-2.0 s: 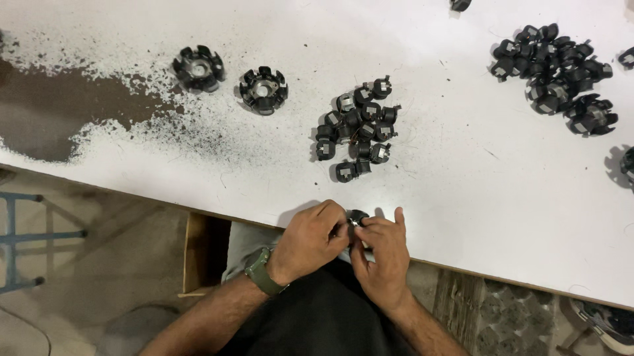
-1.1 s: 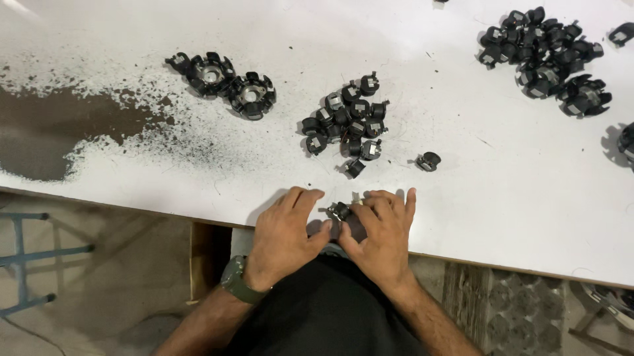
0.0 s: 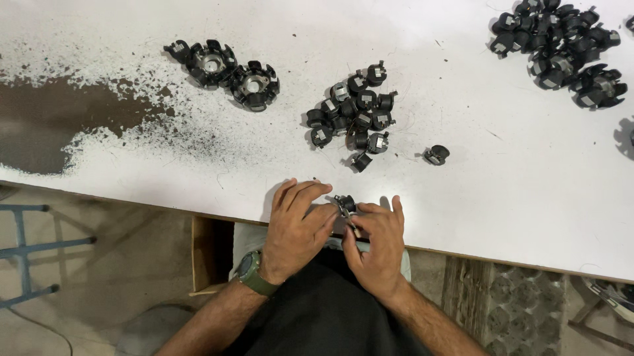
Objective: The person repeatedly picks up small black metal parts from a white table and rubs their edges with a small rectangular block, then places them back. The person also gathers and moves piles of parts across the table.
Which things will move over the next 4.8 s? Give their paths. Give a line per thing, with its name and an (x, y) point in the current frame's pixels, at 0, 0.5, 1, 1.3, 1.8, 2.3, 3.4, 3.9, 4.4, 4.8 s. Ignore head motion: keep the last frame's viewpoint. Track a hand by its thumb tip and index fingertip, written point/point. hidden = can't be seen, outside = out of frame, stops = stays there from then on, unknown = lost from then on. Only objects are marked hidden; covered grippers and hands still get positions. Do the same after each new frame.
small cream block tool with metal tip: (354, 227) (354, 229) (349, 227) (350, 225) (372, 209) (358, 195) stops
left hand: (334, 217)/(333, 208) (337, 221)/(338, 216) (333, 213)/(332, 212) (332, 215)/(334, 211) (322, 212)/(320, 194) (326, 208)/(325, 205) (324, 217)/(324, 214) (327, 218)/(324, 215) (322, 216)/(323, 204) (326, 217)/(328, 212)
right hand: (349, 229)/(354, 219) (347, 227)/(352, 220) (347, 232)/(353, 228) (347, 230)/(349, 225) (361, 219)/(357, 213) (342, 224)/(348, 202) (337, 225)/(349, 207) stops

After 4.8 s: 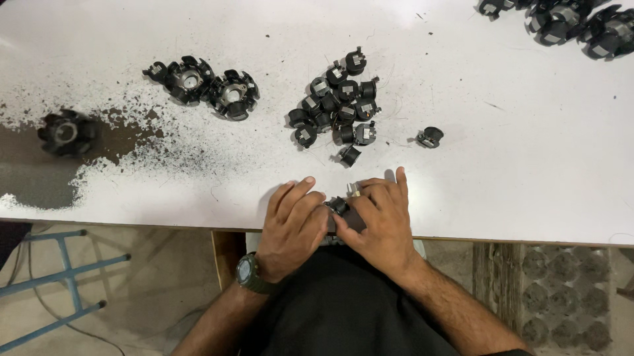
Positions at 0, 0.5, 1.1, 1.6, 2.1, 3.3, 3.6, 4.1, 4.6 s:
small black spool-shaped part: (338, 206) (337, 207) (342, 202) (343, 202) (378, 189) (437, 153) stops
small black spool-shaped part: (350, 155) (350, 155) (350, 155) (350, 155) (350, 155) (359, 201) stops
small cream block tool with metal tip: (355, 191) (353, 190) (366, 201) (355, 227) hidden (369, 179) (375, 179) (372, 228) (369, 226)
left hand: (326, 213)/(326, 208) (324, 209)/(326, 205) (331, 208)/(330, 204) (331, 210)/(330, 206) (352, 192)/(342, 178) (346, 216)/(343, 204) (340, 221)/(331, 199) (345, 217)/(345, 206) (348, 217)/(347, 209)
right hand: (338, 219)/(347, 199) (340, 220)/(347, 200) (357, 218)/(360, 209) (348, 226)/(352, 218) (383, 207)/(387, 197) (359, 216)/(357, 186) (365, 214)/(366, 188) (364, 228)/(369, 214) (363, 225)/(366, 219)

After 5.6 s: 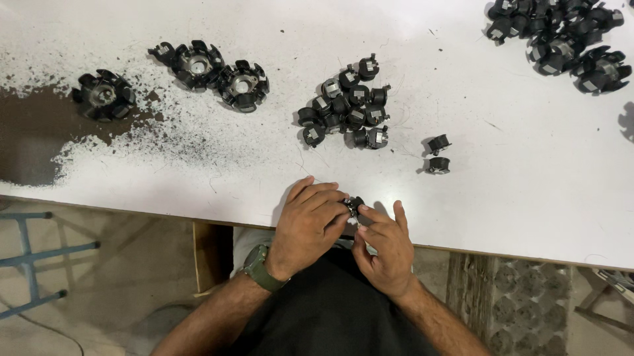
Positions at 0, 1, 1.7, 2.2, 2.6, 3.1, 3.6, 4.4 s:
small black spool-shaped part: (355, 207) (356, 205) (350, 211) (348, 210) (350, 213) (351, 209) (356, 214) (429, 168)
small cream block tool with metal tip: (361, 227) (383, 208) (366, 197) (365, 197) (364, 198) (368, 193) (364, 238) hidden
left hand: (345, 216)/(344, 213) (345, 217)/(340, 191) (334, 215)/(336, 208) (331, 218)/(332, 211) (343, 221)/(343, 211) (338, 217)/(329, 213) (344, 221)/(335, 219) (370, 153)/(359, 124)
right hand: (359, 232)/(361, 231) (374, 223)/(374, 214) (347, 223)/(358, 204) (346, 224)/(358, 206) (345, 227)/(355, 207) (355, 221)/(361, 204) (358, 237)/(363, 228) (420, 195)/(417, 187)

